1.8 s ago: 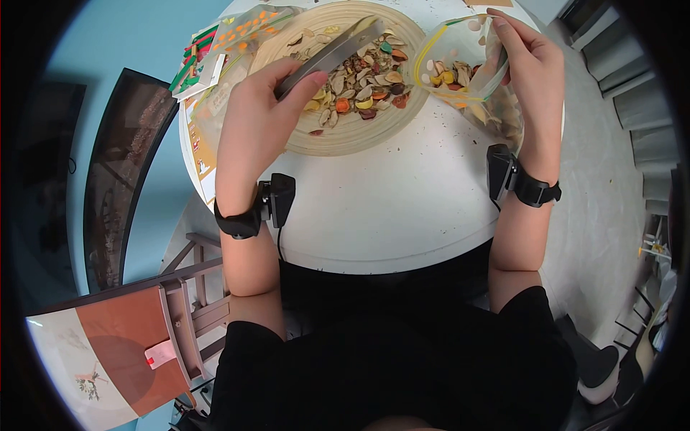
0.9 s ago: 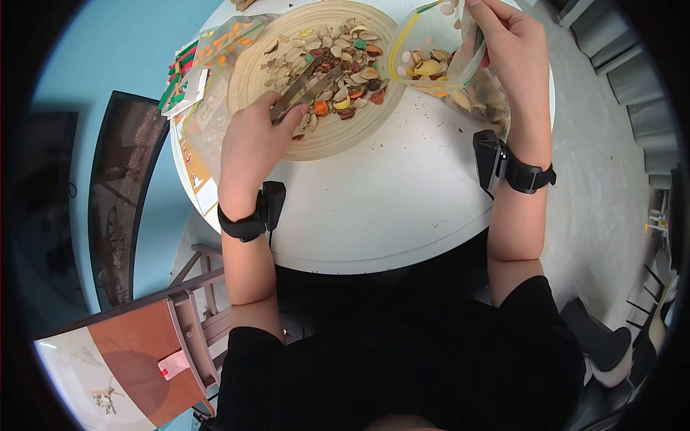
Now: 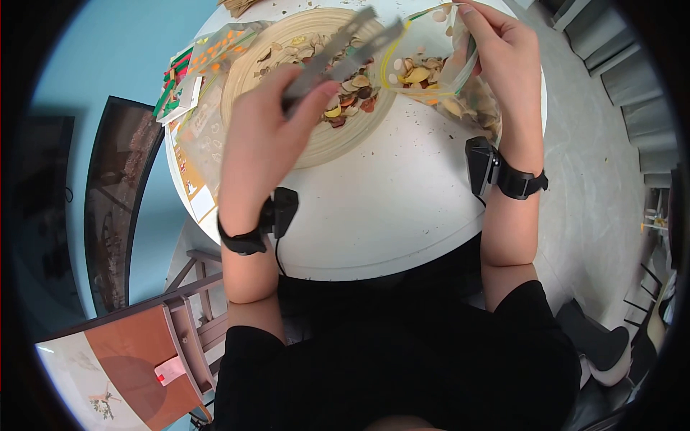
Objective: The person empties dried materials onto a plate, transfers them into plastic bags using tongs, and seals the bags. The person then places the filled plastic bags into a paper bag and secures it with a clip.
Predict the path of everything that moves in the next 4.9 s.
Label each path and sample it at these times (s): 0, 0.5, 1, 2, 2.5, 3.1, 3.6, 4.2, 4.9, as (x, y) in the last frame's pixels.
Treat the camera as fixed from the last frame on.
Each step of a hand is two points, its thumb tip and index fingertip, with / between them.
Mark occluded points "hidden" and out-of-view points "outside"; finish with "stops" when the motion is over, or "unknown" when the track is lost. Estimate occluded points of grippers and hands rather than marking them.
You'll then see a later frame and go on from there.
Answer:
metal tongs: (340, 60) (233, 141) (270, 103) (291, 97) (293, 83) (284, 67) (304, 81) (269, 71) (315, 97)
left hand: (331, 87)/(310, 91) (225, 164)/(212, 173) (266, 124)/(246, 125) (289, 111)/(268, 115) (289, 102)/(271, 110) (286, 84)/(268, 95) (300, 94)/(282, 102) (268, 91)/(255, 108) (312, 111)/(290, 113)

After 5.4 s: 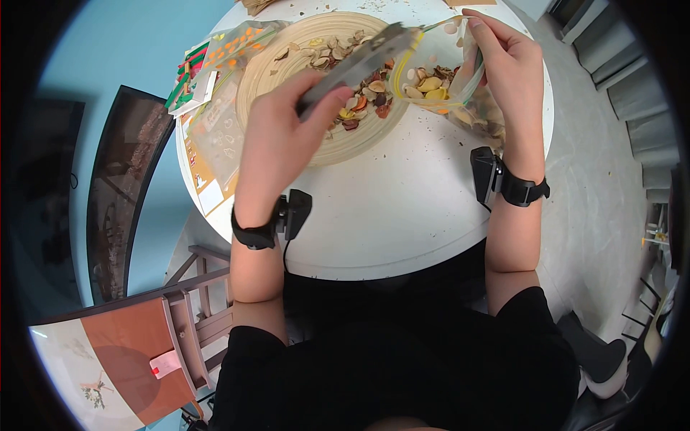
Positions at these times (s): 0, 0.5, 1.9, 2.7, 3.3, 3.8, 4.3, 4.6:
metal tongs: (353, 69) (298, 64) (328, 63) (327, 89) (322, 87) (313, 82) (321, 101) (313, 89)
left hand: (347, 96)/(329, 98) (298, 80)/(281, 95) (322, 84)/(310, 93) (323, 104)/(303, 115) (317, 104)/(297, 112) (310, 97)/(286, 108) (314, 116)/(295, 118) (309, 104)/(292, 110)
right hand: (476, 17)/(463, 16) (487, 16)/(473, 13) (489, 19)/(476, 18) (494, 21)/(479, 20) (490, 21)/(477, 15) (489, 22)/(477, 19) (486, 20)/(473, 17) (484, 22)/(470, 18)

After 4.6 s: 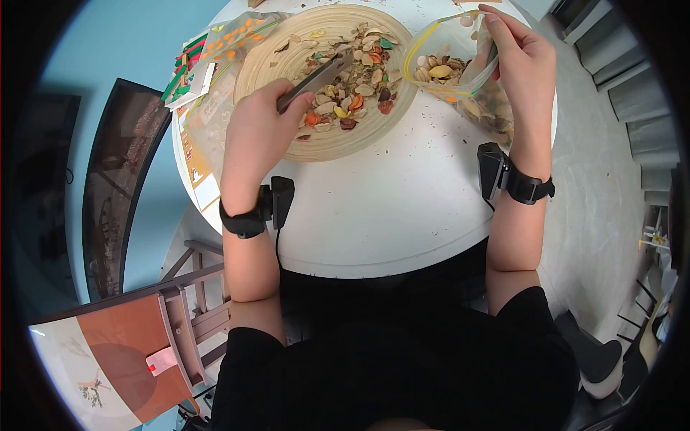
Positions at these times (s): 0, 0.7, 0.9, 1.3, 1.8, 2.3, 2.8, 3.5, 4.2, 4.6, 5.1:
metal tongs: (315, 81) (291, 39) (275, 60) (324, 45) (299, 87) (280, 109) (309, 83) (317, 83) (314, 58) (288, 68) (283, 69)
zip bag with yellow-green seal: (460, 73) (468, 71) (470, 71) (473, 71) (476, 72) (473, 75) (473, 72) (461, 74) (483, 70) (524, 80) (504, 73)
left hand: (310, 96)/(292, 103) (289, 60)/(273, 75) (277, 70)/(259, 86) (323, 59)/(295, 68) (290, 105)/(266, 111) (280, 125)/(255, 145) (301, 94)/(278, 114) (311, 97)/(291, 108) (306, 82)/(285, 93) (279, 88)/(266, 103) (274, 89)/(264, 100)
right hand: (494, 18)/(479, 13) (502, 18)/(490, 9) (505, 19)/(493, 9) (507, 18)/(494, 9) (510, 15)/(493, 10) (508, 14)/(491, 9) (509, 17)/(493, 12) (492, 16)/(480, 11) (531, 23)/(521, 14) (573, 39)/(565, 32) (537, 5)/(528, 14)

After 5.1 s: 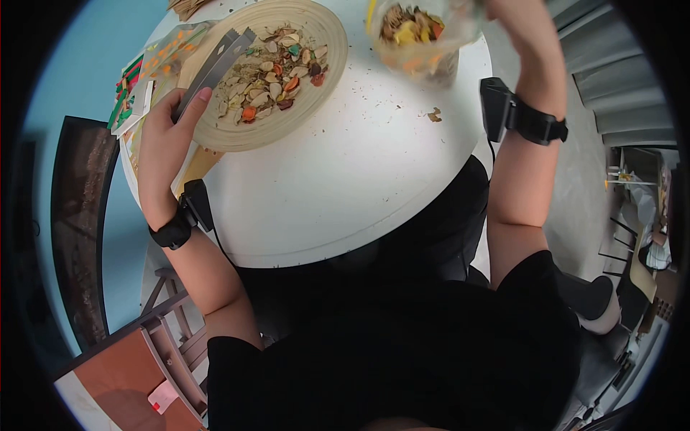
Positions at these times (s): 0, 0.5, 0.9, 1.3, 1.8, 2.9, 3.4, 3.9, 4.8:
metal tongs: (213, 71) (215, 80) (243, 89) (251, 86) (248, 80) (236, 40) (272, 219) (276, 229) (261, 211)
zip bag with yellow-green seal: (423, 32) (416, 27) (401, 33) (388, 37) (377, 35) (376, 37) (389, 54) (405, 62) (407, 62)
single dried beige petal: hidden hidden hidden hidden hidden (303, 190) (303, 190) (294, 198) (284, 161)
left hand: (207, 90)/(200, 104) (210, 95)/(193, 116) (240, 104)/(220, 115) (249, 103)/(228, 110) (245, 96)/(230, 106) (233, 66)/(225, 82) (263, 246)/(250, 242) (274, 251)/(262, 263) (262, 240)/(248, 248)
right hand: outside outside outside outside outside outside outside outside (449, 2)/outside

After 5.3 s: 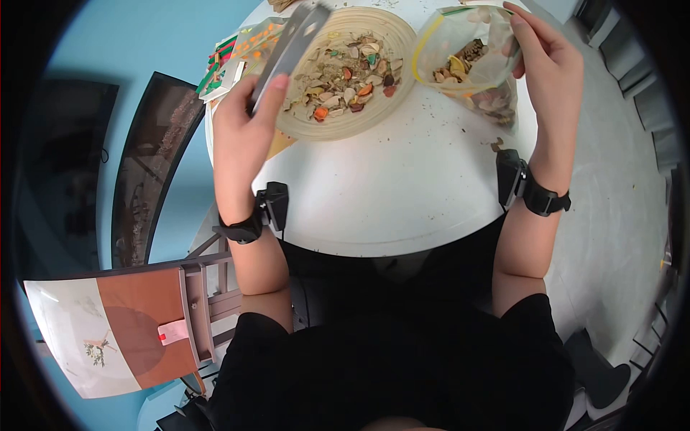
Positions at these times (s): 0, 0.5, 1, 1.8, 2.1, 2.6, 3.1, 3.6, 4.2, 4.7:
metal tongs: (288, 56) (300, 113) (308, 104) (312, 68) (339, 71) (339, 79) (337, 56) (301, 52) (351, 65) (340, 64)
zip bag with yellow-green seal: (470, 64) (462, 64) (453, 63) (446, 58) (445, 60) (446, 60) (445, 59) (455, 54) (452, 55) (448, 57)
left hand: (284, 82)/(272, 99) (293, 128)/(277, 142) (302, 116)/(287, 125) (310, 81)/(299, 91) (333, 83)/(316, 87) (334, 90)/(321, 94) (328, 79)/(314, 89) (299, 62)/(282, 76) (347, 74)/(327, 77) (334, 73)/(318, 80)
right hand: (516, 17)/(504, 8) (500, 17)/(493, 7) (482, 14)/(477, 8) (475, 3)/outside (475, 8)/outside (474, 11)/(466, 2) (470, 11)/(466, 4) (493, 10)/(483, 0) (487, 11)/(478, 1) (480, 11)/(472, 1)

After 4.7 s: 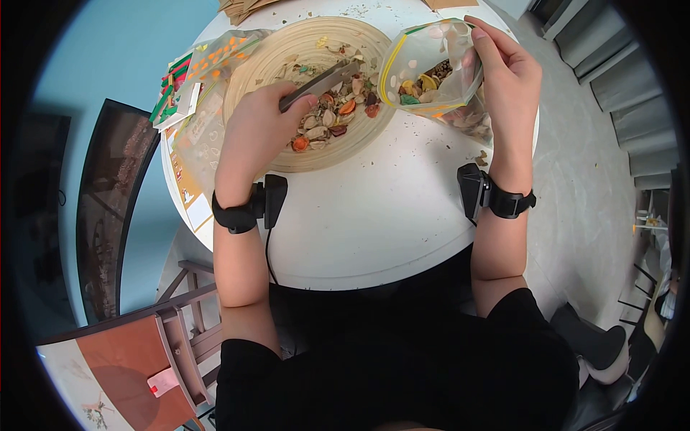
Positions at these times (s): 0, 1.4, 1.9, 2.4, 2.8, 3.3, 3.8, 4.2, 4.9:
metal tongs: (319, 85) (306, 118) (324, 116) (317, 115) (314, 82) (315, 83) (340, 101) (327, 98) (310, 76)
left hand: (314, 96)/(293, 104) (303, 137)/(280, 148) (321, 134)/(295, 145) (311, 130)/(296, 143) (307, 106)/(295, 120) (313, 96)/(292, 116) (338, 118)/(315, 124) (322, 113)/(303, 125) (308, 101)/(288, 114)

